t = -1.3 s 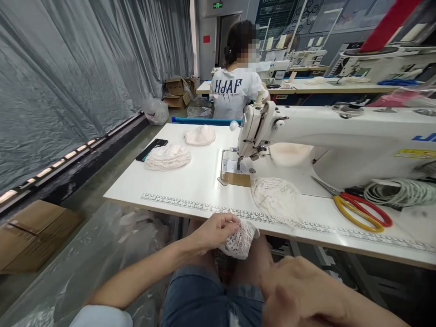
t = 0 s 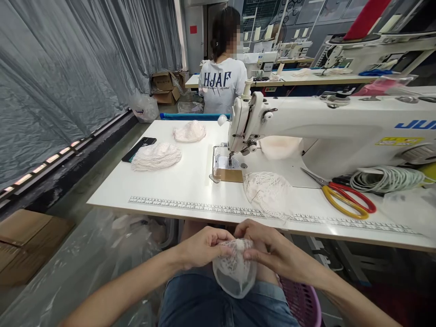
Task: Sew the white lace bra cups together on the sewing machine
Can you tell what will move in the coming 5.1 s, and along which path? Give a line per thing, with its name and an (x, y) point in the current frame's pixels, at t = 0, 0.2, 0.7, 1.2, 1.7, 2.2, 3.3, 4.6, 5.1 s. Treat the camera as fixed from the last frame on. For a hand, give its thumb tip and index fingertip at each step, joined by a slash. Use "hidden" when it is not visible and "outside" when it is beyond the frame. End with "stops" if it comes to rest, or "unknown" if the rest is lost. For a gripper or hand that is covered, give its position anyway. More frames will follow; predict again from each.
white lace and mesh bra cup: (235, 266) (236, 260) (237, 199) (236, 182) (233, 184) (232, 175) (238, 168) (235, 171) (235, 171)
left hand: (240, 249)/(239, 253) (235, 240)/(231, 242) (230, 182)/(222, 183) (234, 170)/(226, 171) (225, 167)/(232, 167) (228, 164)/(228, 170) (232, 177)/(230, 180) (228, 181)/(229, 185) (228, 182)/(231, 185)
right hand: (243, 248)/(245, 250) (238, 233)/(252, 244) (245, 179)/(249, 186) (246, 167)/(239, 167) (246, 172)/(234, 174) (246, 168)/(235, 167) (242, 177)/(241, 184) (243, 184)/(235, 189) (242, 187)/(235, 191)

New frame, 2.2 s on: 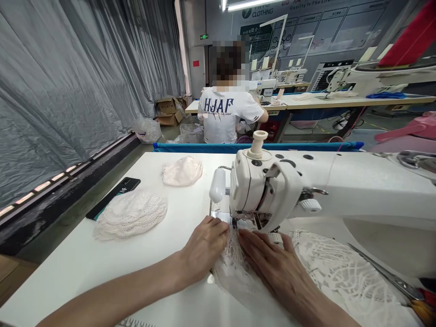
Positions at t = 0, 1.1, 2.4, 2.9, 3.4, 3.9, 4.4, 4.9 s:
white lace and mesh bra cup: (235, 261) (244, 254) (239, 255) (239, 254) (238, 239) (234, 230) stops
left hand: (227, 237)/(229, 245) (235, 276)/(232, 279) (228, 280)/(231, 288) (229, 283)/(234, 288) (242, 287)/(237, 266) (237, 247)/(237, 233) (231, 247)/(228, 246) (231, 245)/(226, 244)
right hand: (257, 250)/(240, 241) (254, 289)/(251, 293) (256, 299)/(242, 303) (253, 302)/(242, 305) (243, 309)/(242, 263) (240, 271)/(239, 232) (243, 286)/(240, 250) (243, 280)/(239, 246)

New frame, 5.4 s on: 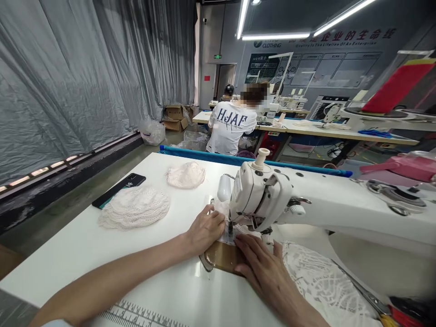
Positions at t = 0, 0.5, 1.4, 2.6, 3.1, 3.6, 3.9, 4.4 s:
white lace and mesh bra cup: (228, 227) (197, 265) (186, 287) (192, 288) (203, 272) (210, 225) (207, 216) (205, 215)
left hand: (221, 222)/(220, 230) (186, 304)/(195, 308) (217, 251)/(218, 244) (218, 247)/(221, 242) (211, 241)/(219, 244) (218, 224)/(221, 232) (220, 220)/(218, 231) (222, 244)/(227, 247)
right hand: (238, 261)/(235, 241) (234, 280)/(229, 273) (242, 282)/(231, 281) (239, 273)/(229, 272) (245, 270)/(227, 264) (232, 271)/(229, 248) (232, 270)/(229, 245) (233, 273)/(229, 249)

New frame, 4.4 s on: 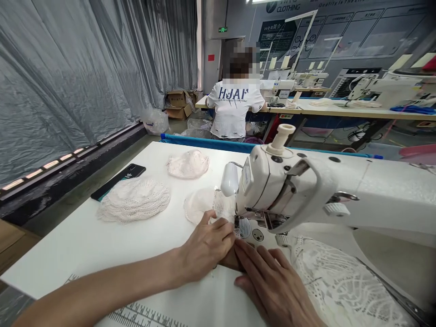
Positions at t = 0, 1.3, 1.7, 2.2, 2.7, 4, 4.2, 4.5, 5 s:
white lace and mesh bra cup: (208, 208) (211, 204) (188, 240) outside outside outside outside outside outside
left hand: (227, 240)/(233, 243) (222, 225)/(227, 213) (166, 250)/(171, 264) unknown
right hand: (239, 273)/(235, 245) (247, 261)/(238, 245) (233, 290)/(225, 273) unknown

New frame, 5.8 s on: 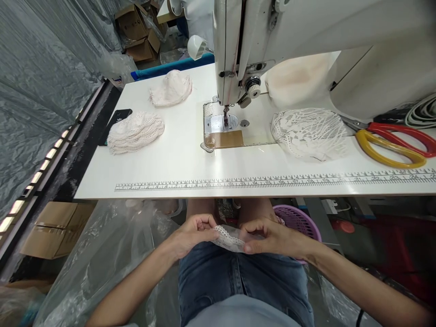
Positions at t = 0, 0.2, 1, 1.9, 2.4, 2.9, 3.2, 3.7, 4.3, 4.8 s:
white lace and mesh bra cup: (230, 238) (230, 237) (224, 238) (217, 242) (226, 246) (257, 152) (258, 165) (247, 168) (248, 163) (246, 160)
left hand: (224, 234)/(216, 234) (222, 233)/(214, 233) (216, 236)/(210, 236) (218, 248)/(215, 246) (211, 259)/(212, 253) (234, 159)/(235, 161) (230, 168)/(231, 169) (222, 165)/(232, 168) (217, 163)/(234, 166) (215, 160)/(234, 163)
right hand: (244, 252)/(249, 253) (242, 249)/(246, 250) (236, 247)/(239, 249) (236, 253)/(237, 251) (243, 251)/(248, 254) (276, 170)/(279, 177) (249, 136)/(242, 139) (247, 148)/(238, 155) (234, 140)/(230, 143) (233, 136)/(234, 144)

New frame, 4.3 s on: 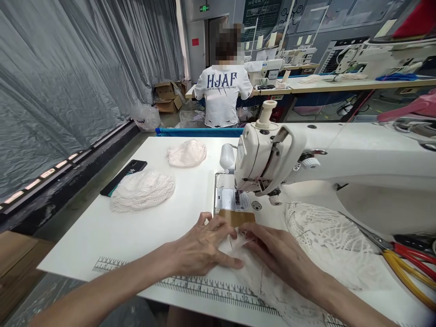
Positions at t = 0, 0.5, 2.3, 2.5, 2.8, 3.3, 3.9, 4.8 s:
white lace and mesh bra cup: (266, 275) (261, 266) (247, 207) (246, 207) (243, 208) (244, 205) (243, 202) outside
left hand: (226, 256)/(246, 268) (223, 250)/(247, 265) (235, 216)/(244, 206) (234, 214)/(242, 206) (233, 211)/(241, 205) (231, 204)/(235, 211) (226, 200)/(235, 202) outside/(242, 294)
right hand: (248, 235)/(243, 235) (245, 224)/(246, 234) unknown

